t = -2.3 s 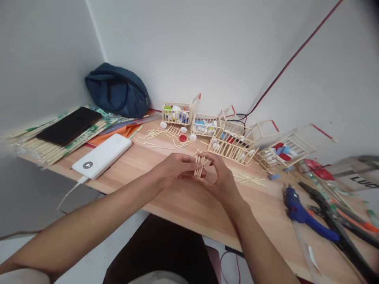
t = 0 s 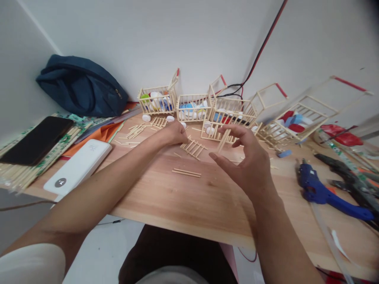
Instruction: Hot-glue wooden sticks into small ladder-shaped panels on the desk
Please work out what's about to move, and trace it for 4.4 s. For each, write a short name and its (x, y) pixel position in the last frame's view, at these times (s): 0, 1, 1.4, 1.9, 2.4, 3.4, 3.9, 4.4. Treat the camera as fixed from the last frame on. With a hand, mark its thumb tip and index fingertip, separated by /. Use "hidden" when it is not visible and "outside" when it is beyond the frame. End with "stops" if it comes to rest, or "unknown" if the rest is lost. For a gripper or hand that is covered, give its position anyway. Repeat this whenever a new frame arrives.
bundle of short wooden sticks: (224, 140) (226, 140) (225, 139) (204, 148) (204, 150) (189, 154) (190, 155) (206, 145)
left hand: (186, 144)/(184, 143) (190, 144)/(187, 145) (194, 140)/(189, 142) (206, 144)/(202, 150) (179, 140)/(175, 147) (184, 143)/(190, 152) (198, 148)/(203, 142) (198, 147)/(199, 139)
right hand: (213, 153)/(221, 130) (217, 152)/(225, 129) (215, 153)/(223, 130) (199, 159)/(203, 136) (198, 162)/(200, 140) (184, 165)/(186, 142) (185, 166)/(187, 143) (202, 155)/(206, 134)

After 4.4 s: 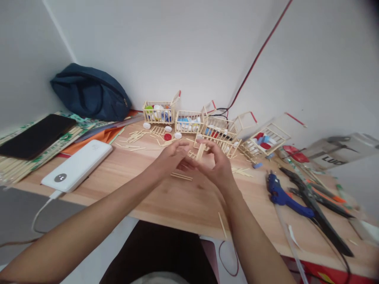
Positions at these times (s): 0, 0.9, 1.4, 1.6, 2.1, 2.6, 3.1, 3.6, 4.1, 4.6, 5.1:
bundle of short wooden sticks: (201, 152) (223, 147) (212, 151) (209, 153) (199, 158) (192, 161) (193, 159) (194, 159) (191, 156) (191, 158) (164, 149)
left hand: (194, 153)/(194, 148) (144, 144)/(150, 141) (131, 151)/(139, 152) (133, 150)/(139, 151) (146, 152)/(154, 153) (187, 164)/(186, 164) (197, 161)/(193, 161) (200, 164)/(195, 165) (198, 160)/(195, 163) (199, 164)/(191, 165) (169, 153)/(168, 154)
right hand: (196, 161)/(201, 144) (216, 153)/(221, 139) (206, 157)/(210, 143) (202, 159)/(207, 144) (194, 164)/(198, 147) (188, 170)/(193, 150) (189, 169)/(193, 148) (190, 170)/(192, 148) (189, 170)/(194, 145) (190, 170)/(192, 149) (184, 164)/(185, 142)

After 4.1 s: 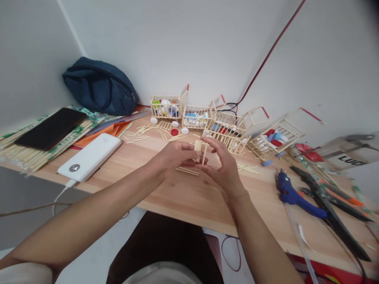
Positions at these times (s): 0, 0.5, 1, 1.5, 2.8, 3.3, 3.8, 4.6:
bundle of short wooden sticks: (199, 149) (199, 151) (171, 142) (131, 144) (186, 155) (186, 155) (184, 155) (192, 162)
left hand: (206, 154)/(203, 156) (208, 157)/(199, 158) (177, 146)/(176, 147) (138, 146)/(140, 148) (189, 172)/(194, 161) (191, 168)/(191, 161) (191, 165)/(192, 164) (193, 162)/(199, 167)
right hand: (197, 163)/(202, 138) (198, 164)/(200, 143) (191, 158)/(193, 136) (162, 143)/(155, 136) (184, 149)/(185, 155) (185, 150)/(181, 153) (185, 155)/(181, 142) (193, 153)/(190, 154)

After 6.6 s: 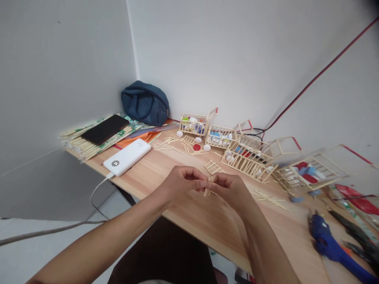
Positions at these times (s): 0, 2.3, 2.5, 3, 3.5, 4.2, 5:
bundle of short wooden sticks: (209, 186) (234, 169) (231, 169) (221, 171) (220, 172) (221, 172) (225, 167)
right hand: (204, 187)/(208, 189) (237, 163)/(232, 165) (234, 164)/(229, 166) (222, 166)/(218, 173) (222, 167)/(222, 177) (226, 167)/(221, 172) (226, 166)/(224, 175)

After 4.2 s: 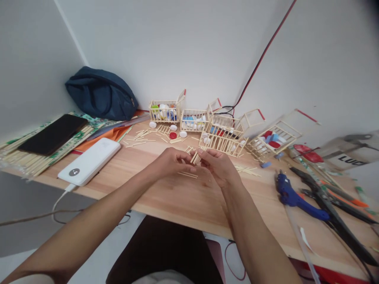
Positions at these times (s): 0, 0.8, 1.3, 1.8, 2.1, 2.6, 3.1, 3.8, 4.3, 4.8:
left hand: (197, 169)/(194, 169) (203, 160)/(202, 164) (203, 158)/(203, 168) (203, 161)/(201, 168) (204, 162)/(205, 167) (199, 159)/(199, 165) (198, 162)/(197, 168) (200, 163)/(201, 173) (200, 164)/(206, 170) (201, 158)/(203, 163)
right hand: (198, 151)/(196, 157) (197, 150)/(198, 159) (195, 152)/(189, 148) (200, 149)/(190, 142) (201, 150)/(190, 145) (185, 172)/(189, 135) (184, 172)/(184, 142) (190, 167)/(187, 148) (187, 170)/(186, 149) (187, 170)/(190, 138)

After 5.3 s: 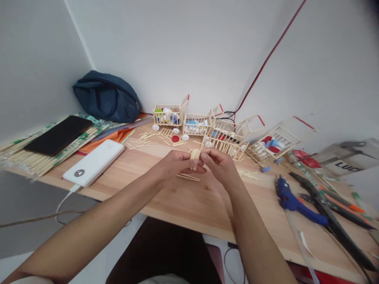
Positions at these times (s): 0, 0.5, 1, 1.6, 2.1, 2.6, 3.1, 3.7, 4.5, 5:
bundle of short wooden sticks: (195, 157) (200, 157) (226, 160) (219, 173) (221, 174) (220, 174) (219, 174) (284, 157) (222, 177) (218, 170)
long wooden stick: (188, 178) (188, 178) (188, 178) (200, 184) (198, 192) stops
left hand: (205, 162)/(205, 166) (212, 165)/(210, 170) (187, 169)/(190, 168) (193, 180)/(194, 183) (186, 151)/(193, 148) (189, 149)/(190, 152) (177, 141)/(183, 142) (176, 137)/(185, 136) (185, 157)/(192, 148) (192, 152)/(195, 147)
right hand: (202, 155)/(200, 160) (201, 156)/(199, 157) (226, 153)/(226, 157) (216, 168)/(221, 174) (219, 167)/(221, 173) (217, 167)/(220, 174) (215, 167)/(220, 174) (291, 146)/(282, 156) (219, 169)/(219, 174) (216, 163)/(218, 171)

